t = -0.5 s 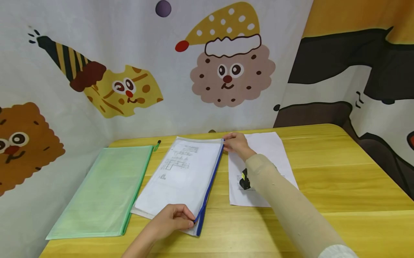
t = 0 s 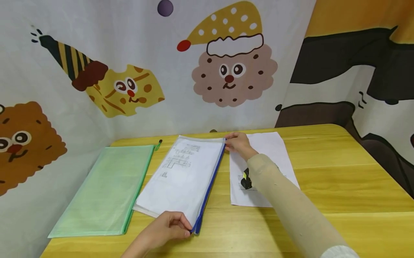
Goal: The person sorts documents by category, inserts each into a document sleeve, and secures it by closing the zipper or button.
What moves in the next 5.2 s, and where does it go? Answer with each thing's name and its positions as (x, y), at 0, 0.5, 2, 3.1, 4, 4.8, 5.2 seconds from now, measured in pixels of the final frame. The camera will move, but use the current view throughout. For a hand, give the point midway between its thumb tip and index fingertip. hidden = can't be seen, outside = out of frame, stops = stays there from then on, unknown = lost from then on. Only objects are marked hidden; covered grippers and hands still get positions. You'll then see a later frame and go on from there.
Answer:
left hand: (192, 233) (190, 248) (192, 222) (183, 214) (150, 182) (136, 184) (137, 186)
right hand: (226, 140) (229, 139) (232, 141) (238, 144) (252, 148) (265, 147) (271, 146)

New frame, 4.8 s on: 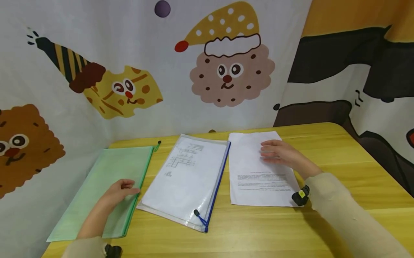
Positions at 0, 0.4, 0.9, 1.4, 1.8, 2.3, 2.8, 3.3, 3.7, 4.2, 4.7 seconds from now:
green zipper document sleeve: (105, 187) (105, 187) (106, 186) (106, 186) (106, 186) (106, 187) (107, 186) (109, 182) (110, 179) (112, 176) (115, 176)
white sheet with printed text: (260, 168) (260, 168) (260, 168) (260, 168) (260, 168) (261, 166) (261, 165) (265, 166) (272, 156) (277, 148) (272, 144)
right hand: (263, 146) (270, 145) (285, 143) (293, 155) (289, 164) (287, 166) (287, 163) (293, 160) (300, 148) (306, 140) (305, 137)

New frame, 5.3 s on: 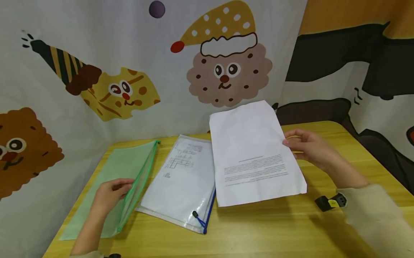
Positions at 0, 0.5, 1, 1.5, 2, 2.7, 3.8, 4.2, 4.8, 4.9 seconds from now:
white sheet with printed text: (252, 153) (241, 159) (233, 165) (224, 171) (212, 177) (200, 186) (190, 179) (181, 178) stops
left hand: (133, 184) (134, 185) (136, 185) (138, 186) (141, 186) (143, 185) (146, 186) stops
right hand: (285, 141) (271, 145) (262, 150) (252, 154) (239, 159) (226, 164) (217, 163) (212, 164) (207, 163) (207, 163)

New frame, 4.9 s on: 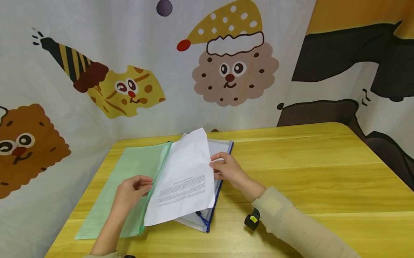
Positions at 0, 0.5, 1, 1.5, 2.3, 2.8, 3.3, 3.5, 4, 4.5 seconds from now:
white sheet with printed text: (182, 178) (177, 179) (170, 182) (165, 184) (156, 196) (154, 196) hidden hidden hidden hidden
left hand: (153, 185) (155, 183) (156, 183) (155, 182) (157, 180) (155, 180) (153, 181) (151, 182) (147, 184) (143, 185)
right hand: (211, 163) (202, 166) (190, 172) (178, 176) (162, 178) (157, 181) (171, 161) (176, 150) (173, 139) (175, 144)

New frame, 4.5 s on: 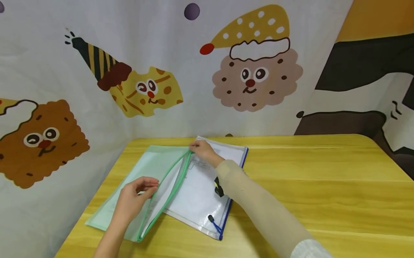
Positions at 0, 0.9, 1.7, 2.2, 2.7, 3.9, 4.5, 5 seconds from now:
green zipper document sleeve: (141, 177) (142, 184) (145, 188) (145, 189) (145, 188) (148, 186) (151, 185) (152, 185)
left hand: (158, 186) (180, 178) (195, 167) (194, 168) (192, 169) (192, 178) (182, 195) (176, 198)
right hand: (190, 146) (194, 151) (196, 155) (196, 155) (197, 154) (199, 153) stops

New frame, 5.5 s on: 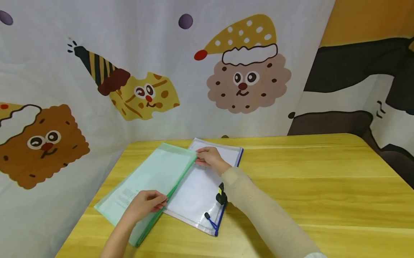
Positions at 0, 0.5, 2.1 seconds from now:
left hand: (167, 201) (159, 208) unknown

